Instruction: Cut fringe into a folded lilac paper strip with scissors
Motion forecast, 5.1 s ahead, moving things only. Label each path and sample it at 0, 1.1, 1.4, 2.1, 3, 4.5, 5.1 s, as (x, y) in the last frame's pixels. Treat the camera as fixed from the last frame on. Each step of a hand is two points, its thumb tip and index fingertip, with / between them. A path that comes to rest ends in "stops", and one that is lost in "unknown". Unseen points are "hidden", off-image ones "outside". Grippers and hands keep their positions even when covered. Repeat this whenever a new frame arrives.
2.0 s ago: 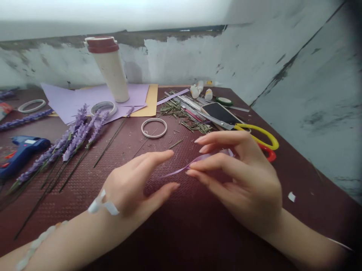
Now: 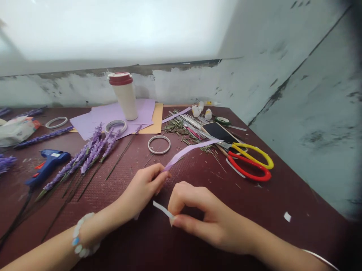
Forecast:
lilac paper strip: (180, 155) (208, 159) (209, 149) (186, 166) (184, 171) (186, 171) (188, 169)
small white tape piece: (163, 210) (170, 203) (163, 172) (157, 193) (157, 182) (155, 189) (153, 188)
left hand: (169, 171)/(164, 185) (181, 175)/(176, 185) (180, 161)/(175, 171) (177, 172)/(176, 179) (188, 182)/(191, 185) (178, 170)/(183, 178) (175, 166)/(187, 171)
right hand: (165, 216)/(182, 226) (156, 228)/(165, 209) (167, 201)/(175, 192) (188, 166)/(185, 170) (186, 168)/(186, 173) (194, 168)/(187, 174) (192, 165)/(194, 173)

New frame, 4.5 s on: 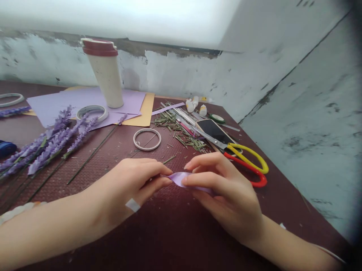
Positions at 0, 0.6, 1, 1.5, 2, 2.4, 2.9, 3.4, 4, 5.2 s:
lilac paper strip: (179, 179) (182, 177) (183, 177) (185, 180) (187, 185) (187, 178) (188, 178) (191, 180) (185, 197) (180, 180)
small white tape piece: (133, 205) (129, 206) (127, 206) (125, 211) (131, 234) (130, 223) (128, 227) (133, 251) (125, 261) (129, 223)
left hand: (167, 176)/(172, 186) (164, 172)/(180, 178) (164, 177)/(183, 181) (169, 183)/(190, 191) (174, 191)/(180, 192) (163, 182)/(180, 178) (164, 186)/(183, 185) (147, 198)/(189, 182) (177, 207)/(178, 185) (183, 196)/(170, 213)
right hand: (191, 177)/(181, 187) (187, 172)/(190, 183) (189, 172)/(192, 183) (192, 172)/(191, 182) (188, 184)/(185, 194) (190, 176)/(193, 184) (191, 172)/(191, 182) (196, 175)/(192, 188) (216, 186)/(203, 201) (187, 177)/(182, 181)

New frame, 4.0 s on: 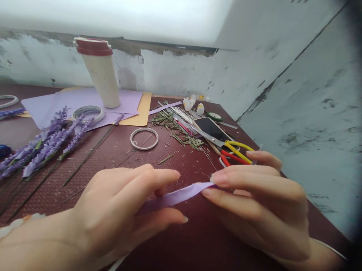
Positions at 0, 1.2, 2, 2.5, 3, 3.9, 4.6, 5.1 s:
lilac paper strip: (180, 196) (175, 179) (179, 186) (178, 190) (180, 189) (172, 191) (175, 192) (174, 184)
small white tape piece: (118, 263) (124, 224) (121, 211) (120, 217) (119, 213) (127, 210) (122, 200) (128, 224)
left hand: (172, 206)/(173, 183) (179, 195)/(166, 213) (207, 200)/(173, 217) (204, 196)/(173, 218) (204, 198)/(170, 219) (202, 206)/(169, 223) (199, 199)/(175, 214) (172, 192)/(172, 210)
right hand: (212, 184)/(198, 199) (183, 175)/(178, 180) (192, 181)/(177, 198) (191, 181)/(179, 198) unknown

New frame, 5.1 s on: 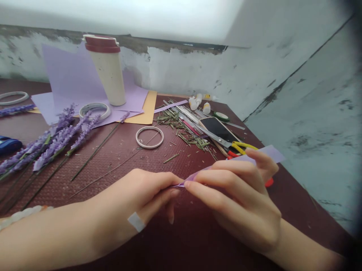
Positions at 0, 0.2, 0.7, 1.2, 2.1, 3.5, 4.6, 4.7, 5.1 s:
lilac paper strip: (182, 184) (183, 184) (183, 185) (185, 185) (186, 175) (186, 184) (190, 178) (190, 178) (193, 175)
small white tape piece: (136, 221) (135, 223) (133, 212) (132, 219) (126, 209) (135, 239) (128, 216) (128, 218) (126, 235)
left hand: (180, 191)/(180, 209) (183, 192)/(185, 215) (188, 195)/(196, 209) (186, 195)/(195, 213) (180, 175)/(192, 184) (180, 192)/(190, 198) (179, 191)/(198, 192) (179, 192)/(198, 195) (179, 194)/(191, 191)
right hand: (205, 179)/(184, 192) (190, 176)/(185, 187) (195, 175)/(191, 189) (196, 178)/(192, 191) (199, 170)/(193, 179) (197, 188)/(189, 196) (198, 168)/(199, 182) (197, 168)/(198, 182) (201, 167)/(199, 182)

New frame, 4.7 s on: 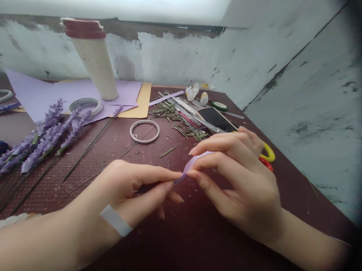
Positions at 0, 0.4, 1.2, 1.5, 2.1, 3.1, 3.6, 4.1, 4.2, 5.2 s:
lilac paper strip: (184, 173) (188, 170) (181, 172) (180, 174) (183, 175) (180, 176) (182, 176) (182, 179) (182, 180) (182, 186)
small white tape piece: (116, 221) (113, 239) (124, 221) (122, 217) (115, 253) (122, 207) (121, 204) (123, 207) (123, 209) (124, 232)
left hand: (172, 188)/(193, 190) (172, 191)/(186, 186) (171, 185)/(177, 203) (174, 186)/(185, 200) (179, 199)/(180, 221) (182, 191)/(187, 201) (188, 196)/(186, 204) (193, 202)/(196, 203) (191, 201)/(196, 205) (185, 193)/(183, 205)
right hand: (192, 162)/(193, 177) (196, 160)/(194, 177) (196, 164)/(192, 174) (193, 161)/(191, 170) (190, 162)/(188, 171) (187, 169)/(185, 182) (183, 169)/(192, 175) (181, 169)/(191, 176) (182, 169)/(191, 177) (193, 179)/(192, 195)

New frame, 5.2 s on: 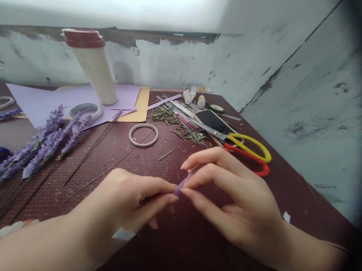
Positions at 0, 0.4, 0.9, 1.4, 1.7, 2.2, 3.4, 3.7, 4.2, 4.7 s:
lilac paper strip: (179, 188) (181, 190) (179, 180) (180, 182) (181, 186) (175, 198) (180, 190) (181, 192) (176, 199) (178, 190)
small white tape piece: (124, 235) (120, 238) (124, 214) (122, 219) (120, 224) (120, 233) (118, 260) (117, 260) (110, 254) (121, 230)
left hand: (182, 195)/(181, 208) (175, 195)/(174, 219) (186, 195)/(177, 206) (184, 198)/(181, 212) (185, 200)/(185, 222) (190, 215)/(183, 220) (171, 199)/(180, 206) (173, 206)/(183, 212) (184, 215)/(172, 229) (198, 203)/(180, 222)
right hand: (188, 182)/(187, 197) (186, 176)/(194, 188) (180, 173)/(192, 186) (187, 165)/(190, 178) (189, 167)/(191, 180) (185, 176)/(189, 191) (187, 174)/(193, 188) (183, 179)/(192, 193) (178, 185)/(196, 199) (184, 184)/(191, 196)

